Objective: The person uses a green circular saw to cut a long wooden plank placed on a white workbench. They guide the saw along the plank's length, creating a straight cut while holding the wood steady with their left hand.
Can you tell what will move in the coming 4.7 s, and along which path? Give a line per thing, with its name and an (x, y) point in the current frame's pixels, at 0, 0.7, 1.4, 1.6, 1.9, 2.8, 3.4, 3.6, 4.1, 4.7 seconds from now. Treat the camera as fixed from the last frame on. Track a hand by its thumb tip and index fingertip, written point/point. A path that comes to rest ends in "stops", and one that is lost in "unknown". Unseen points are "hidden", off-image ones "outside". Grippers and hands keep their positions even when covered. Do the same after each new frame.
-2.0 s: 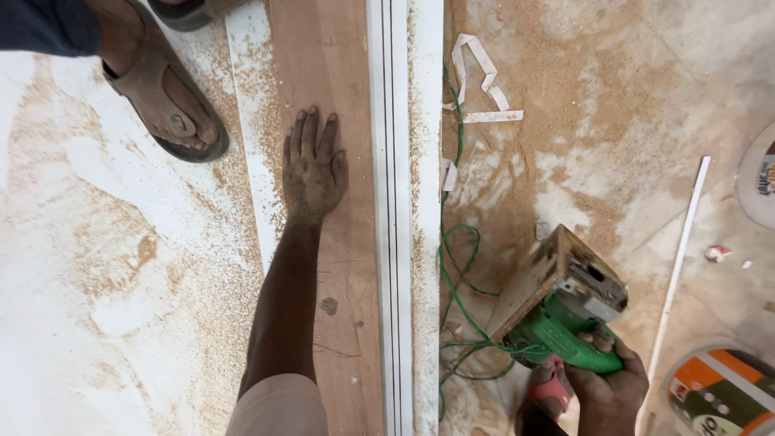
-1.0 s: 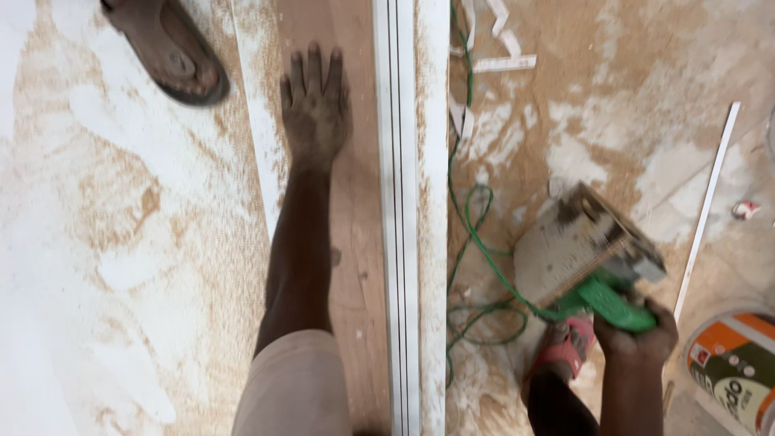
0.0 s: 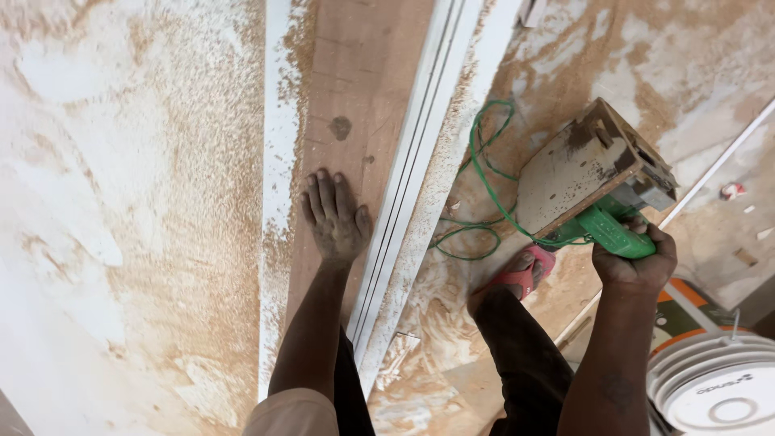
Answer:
green circular saw: (598, 184) (588, 186) (616, 385) outside outside outside outside outside outside outside
left hand: (362, 202)/(335, 173) (362, 199)/(338, 170) outside outside outside outside outside outside outside outside
right hand: (654, 228)/(646, 221) (641, 233)/(633, 231) (684, 411)/(676, 410) outside outside outside outside outside outside outside

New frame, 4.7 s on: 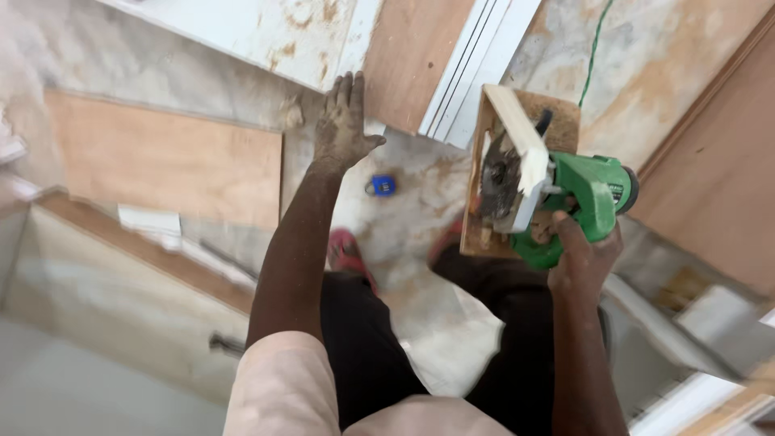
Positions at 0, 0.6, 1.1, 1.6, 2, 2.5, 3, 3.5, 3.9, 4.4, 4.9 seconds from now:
green circular saw: (541, 182) (476, 193) (452, 178) (439, 170) (443, 167) (440, 167) (443, 167) (447, 166) (449, 167) stops
left hand: (381, 144)/(357, 77) (393, 131)/(370, 69) (395, 132)/(374, 70) (397, 127)/(375, 72) (396, 130)/(376, 71) (395, 132)/(378, 72) (394, 134)/(377, 71) (394, 131)/(376, 70) (389, 118)/(388, 63) (420, 83)/(419, 31) (391, 131)/(422, 43)
right hand: (562, 215)/(576, 193) (471, 216)/(484, 208) (446, 208)/(463, 199) (435, 201)/(448, 194) (437, 199)/(446, 195) (435, 205)/(442, 196) (436, 206)/(442, 196) (437, 204)/(444, 195) (438, 204)/(445, 195) (438, 204)/(445, 196) (436, 194)/(442, 193)

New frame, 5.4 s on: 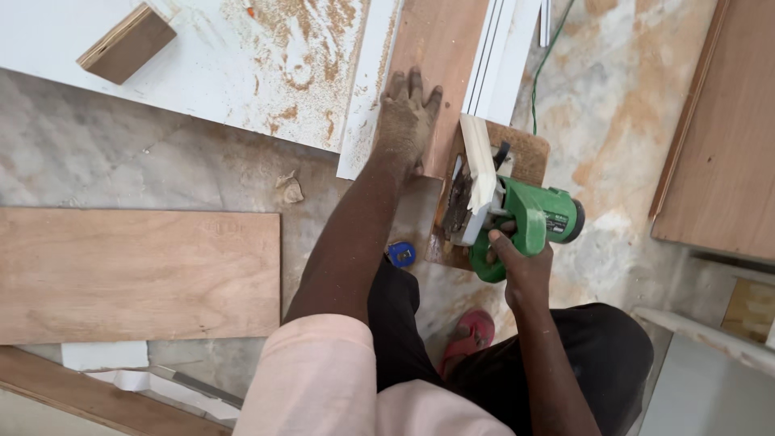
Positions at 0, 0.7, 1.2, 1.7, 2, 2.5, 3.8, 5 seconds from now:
green circular saw: (503, 200) (497, 200) (491, 202) (491, 200) (491, 198) (495, 189) (516, 125) (524, 60)
left hand: (416, 176)/(438, 81) (416, 122)/(440, 80) (418, 121)/(441, 76) (421, 130)/(441, 75) (421, 126)/(441, 75) (422, 130)/(440, 77) (419, 126)/(439, 80) (418, 134)/(441, 81)
right hand: (493, 236)/(504, 228) (503, 230)/(504, 224) (496, 236)/(498, 229) (496, 235)/(501, 232) (494, 236)/(501, 233) (497, 229)/(501, 229) (515, 157)/(520, 154) (535, 91)/(538, 84)

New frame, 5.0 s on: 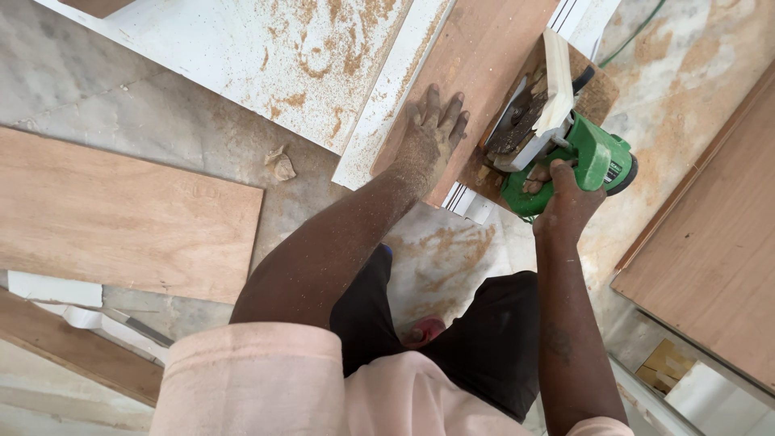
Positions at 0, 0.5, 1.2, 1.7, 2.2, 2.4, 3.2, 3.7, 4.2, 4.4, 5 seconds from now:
green circular saw: (555, 131) (582, 89) (604, 68) (620, 50) (626, 17) (625, 9) outside outside outside outside outside
left hand: (426, 159)/(465, 112) (436, 155)/(469, 112) (449, 154)/(464, 119) (477, 110)/(476, 86) outside outside outside outside outside outside outside
right hand: (555, 166)/(560, 159) (572, 137)/(576, 135) (582, 117)/(589, 118) (593, 102)/(601, 101) (612, 68)/(610, 67) (619, 62)/(620, 63) outside outside outside outside outside

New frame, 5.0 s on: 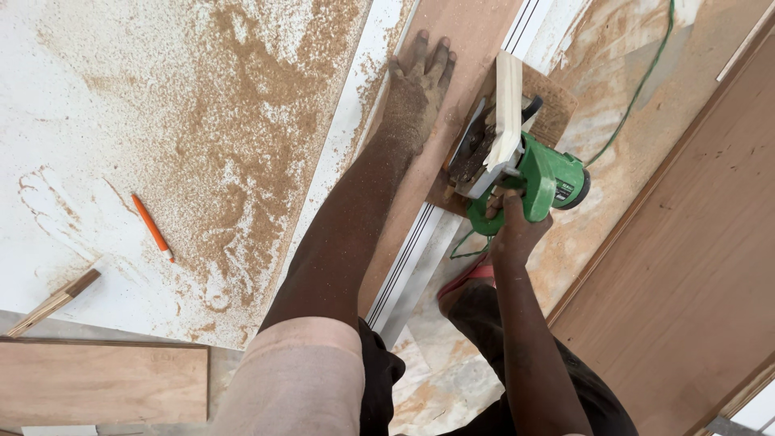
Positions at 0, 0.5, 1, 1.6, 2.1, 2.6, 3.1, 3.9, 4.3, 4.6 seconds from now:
green circular saw: (516, 149) (543, 106) (573, 49) outside outside outside outside outside outside outside
left hand: (429, 107)/(448, 51) (433, 123)/(448, 53) (433, 114)/(450, 52) (425, 105)/(453, 46) (425, 106)/(447, 59) outside outside outside outside outside
right hand: (510, 191)/(512, 191) (537, 147)/(541, 144) (569, 90)/(575, 86) (604, 26)/(609, 24) outside outside outside outside outside outside

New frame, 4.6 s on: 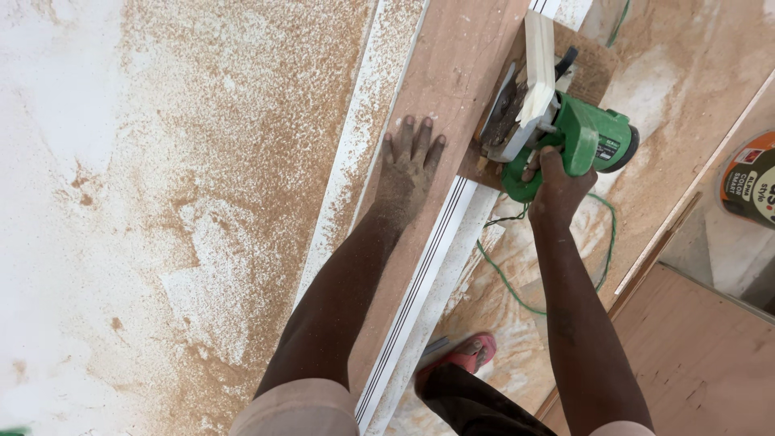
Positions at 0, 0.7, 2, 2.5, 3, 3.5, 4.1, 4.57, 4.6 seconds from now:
green circular saw: (552, 115) (596, 43) outside outside outside outside outside outside outside
left hand: (420, 170)/(441, 134) (407, 168)/(439, 134) (464, 37)/outside (470, 18)/outside outside outside outside outside outside
right hand: (546, 150)/(551, 148) (583, 74)/(590, 73) outside outside outside outside outside outside outside

